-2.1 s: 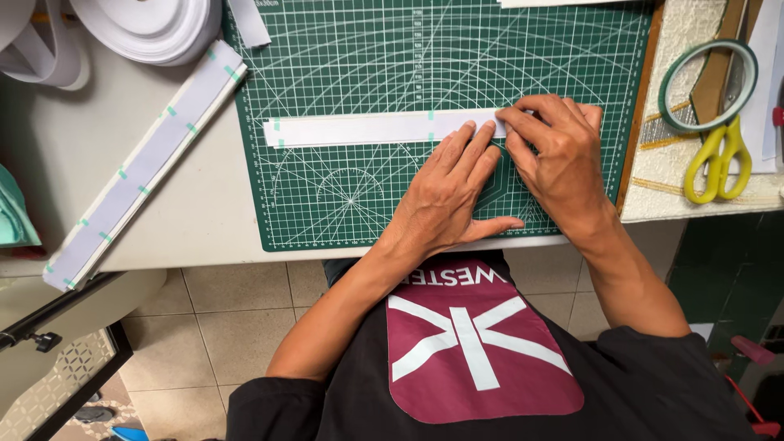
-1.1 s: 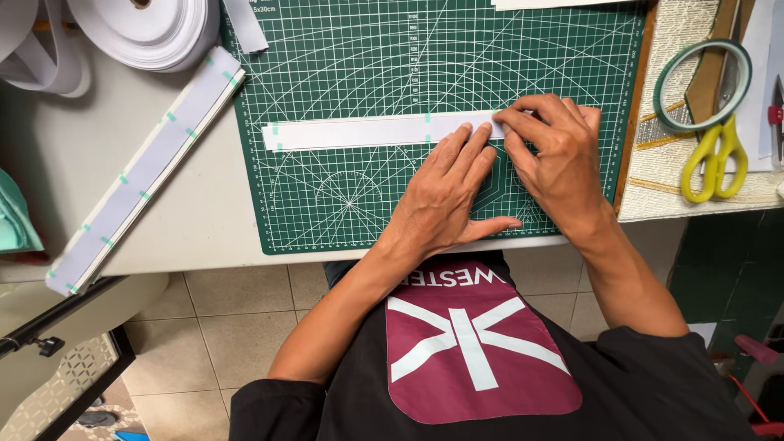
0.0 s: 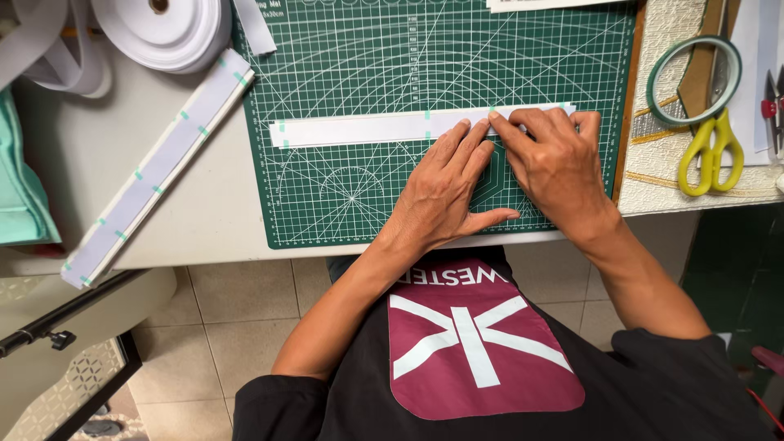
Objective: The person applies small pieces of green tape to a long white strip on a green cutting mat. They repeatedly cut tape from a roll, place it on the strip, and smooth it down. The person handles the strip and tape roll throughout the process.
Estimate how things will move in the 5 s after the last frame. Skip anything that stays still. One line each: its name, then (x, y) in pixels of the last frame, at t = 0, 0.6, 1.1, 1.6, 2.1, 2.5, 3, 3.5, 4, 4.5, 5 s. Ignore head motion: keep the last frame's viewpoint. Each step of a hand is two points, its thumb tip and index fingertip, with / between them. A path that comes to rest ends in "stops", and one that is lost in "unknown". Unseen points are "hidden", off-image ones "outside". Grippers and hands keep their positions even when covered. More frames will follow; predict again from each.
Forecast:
small piece of green tape: hidden hidden (497, 163) (521, 177) (497, 139) (493, 136) (489, 135) (489, 137) (489, 137) (492, 138) hidden
left hand: (519, 215)/(485, 143) (512, 222)/(492, 145) (511, 239)/(496, 163) (487, 192)/(472, 142) (484, 117)/(487, 111) (484, 117)/(484, 115) stops
right hand: (504, 144)/(492, 116) (539, 146)/(539, 128) (505, 174)/(523, 157) (529, 182)/(554, 168) (524, 169)/(531, 157) (519, 165)/(525, 155) (516, 163)/(522, 154) (517, 163)/(523, 153) (519, 161)/(524, 154) (536, 165)/(533, 153) (502, 167)/(507, 136)

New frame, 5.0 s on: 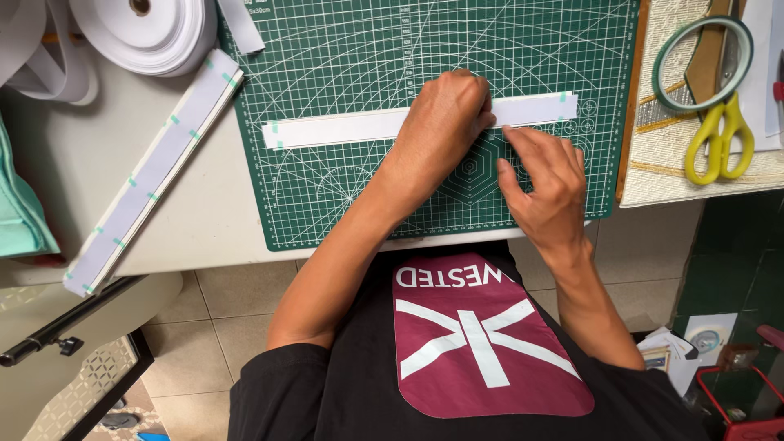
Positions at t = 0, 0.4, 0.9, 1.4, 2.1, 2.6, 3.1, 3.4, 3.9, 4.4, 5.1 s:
green tape roll: (702, 64) (702, 64) (702, 64) (702, 64) (702, 64) (702, 64) (702, 64) (702, 64) (702, 64) (702, 64) (686, 64)
left hand: (488, 114)/(479, 110) (487, 115)/(478, 111) (488, 115)/(479, 111) (488, 114)/(479, 111) (489, 115)/(480, 111) (488, 114)/(478, 110) (487, 114)/(478, 109) (491, 114)/(479, 109) (488, 129)/(483, 120) (496, 180)/(498, 148) (499, 188)/(498, 164)
right hand: (502, 162)/(507, 130) (490, 165)/(494, 132) (494, 160)/(493, 130) (497, 160)/(494, 129) (500, 160)/(492, 130) (502, 159)/(493, 129) (501, 159)/(493, 128) (500, 160)/(494, 130) (528, 160)/(532, 123) (550, 164)/(559, 136) (661, 131)/(679, 113)

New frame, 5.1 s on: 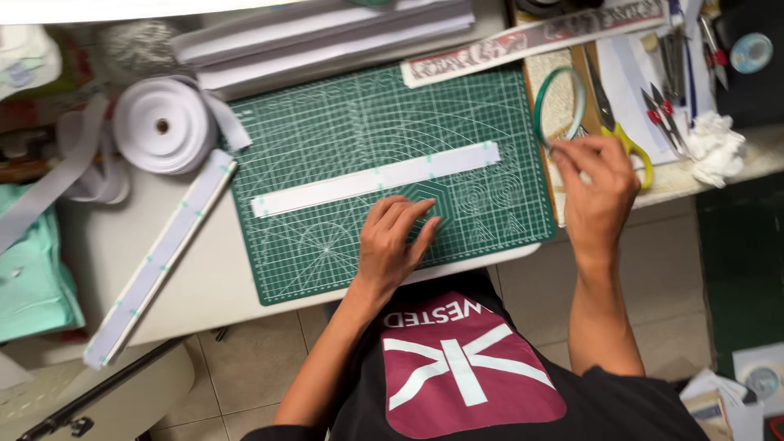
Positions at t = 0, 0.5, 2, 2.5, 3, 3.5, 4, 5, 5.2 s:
green tape roll: (559, 108) (430, 179) (433, 226) (421, 249) (427, 289) (405, 296) (395, 301) (363, 294) (366, 293)
red thread snips: (657, 119) (657, 119) (657, 119) (657, 119) (657, 119) (657, 119) (576, 158) (390, 250) (387, 250)
left hand: (438, 219)/(430, 198) (449, 235)/(410, 132) (455, 268)/(431, 180) (438, 270)/(427, 183) (440, 321)/(443, 234) (413, 321)/(415, 237) (401, 324)/(401, 240) (371, 328)/(364, 232) (374, 326)/(368, 233)
right hand: (552, 156)/(557, 141) (442, 231)/(439, 218) (437, 190)/(446, 183) (425, 192)/(433, 185) (442, 242)/(434, 229) (667, 135)/(676, 113) (636, 156)/(646, 144) (388, 247)/(394, 260) (385, 249)/(393, 260)

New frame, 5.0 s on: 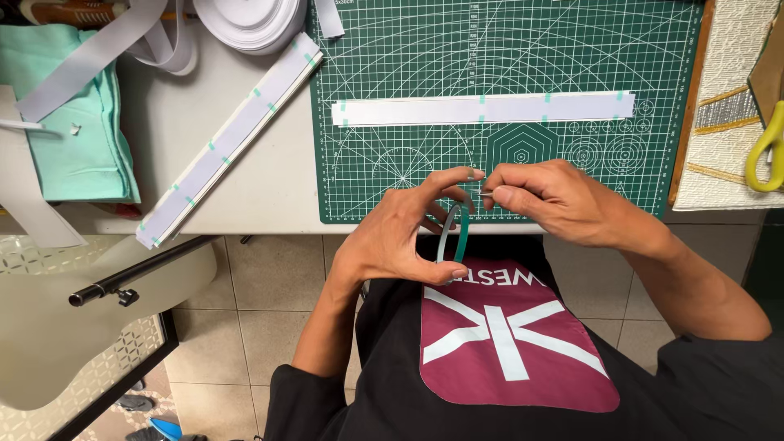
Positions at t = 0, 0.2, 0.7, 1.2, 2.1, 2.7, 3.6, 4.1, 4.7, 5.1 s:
green tape roll: (453, 236) (457, 236) (460, 236) (458, 227) (466, 205) (466, 213) (459, 206) (462, 211) (460, 210) (487, 191)
red thread snips: (491, 195) (490, 194) (492, 194) (510, 187) (531, 163) (530, 158) (491, 180) (484, 184) (495, 186) (516, 229)
left hand: (462, 276)/(476, 168) (466, 275)/(480, 170) (468, 276)/(483, 171) (468, 264)/(472, 155) (482, 243)/(475, 161) (482, 247)/(479, 171) (467, 240)/(465, 161) (468, 245)/(470, 167) (468, 247)/(466, 163) (492, 228)/(472, 143)
right hand: (495, 191)/(489, 206) (494, 192)/(489, 206) (496, 196)/(489, 206) (513, 180)/(498, 191) (490, 178)/(488, 171) (486, 176)/(487, 168) (502, 169)/(490, 190) (489, 182)/(486, 198) (507, 175)/(497, 194) (489, 235)/(493, 216)

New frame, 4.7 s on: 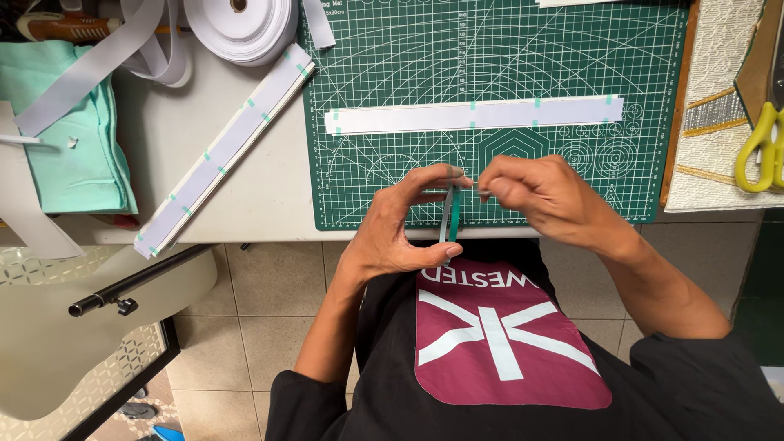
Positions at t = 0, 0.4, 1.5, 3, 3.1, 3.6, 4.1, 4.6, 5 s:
green tape roll: (450, 217) (465, 202) (723, 85) stops
red thread snips: (485, 192) (506, 235) hidden hidden hidden hidden hidden hidden hidden
small piece of green tape: hidden hidden hidden hidden (428, 99) (389, 100) (381, 101) hidden hidden
left hand: (459, 253)/(456, 170) (483, 234)/(461, 150) (450, 208)/(421, 158) (437, 174)/(402, 130) (439, 175)/(402, 129) (439, 173)/(397, 130) (442, 179)/(398, 130) (447, 189)/(404, 130) (448, 195)/(406, 132)
right hand: (497, 182)/(489, 200) (481, 240)/(485, 221) (759, 118)/(770, 97) (469, 108)/(469, 77) (430, 97)/(428, 67) (387, 97)/(393, 82) (381, 92)/(386, 82) (375, 85)/(388, 81) (374, 86)/(388, 82)

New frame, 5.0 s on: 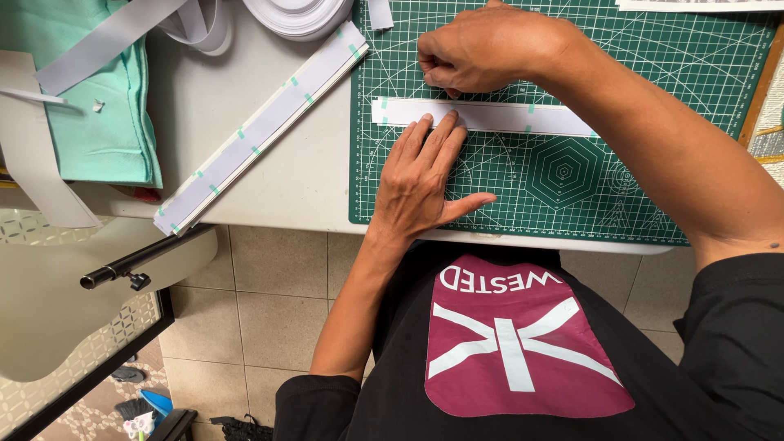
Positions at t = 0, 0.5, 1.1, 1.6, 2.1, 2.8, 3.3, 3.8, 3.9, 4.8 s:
right hand: (429, 76)/(443, 73) (429, 76)/(441, 72) (438, 74)/(445, 68) (480, 122)/(467, 107) (477, 132)/(464, 110) (471, 133)/(453, 106) (477, 129)/(459, 109) (479, 124)/(460, 109) (476, 123)/(458, 108) (471, 126)/(455, 109)

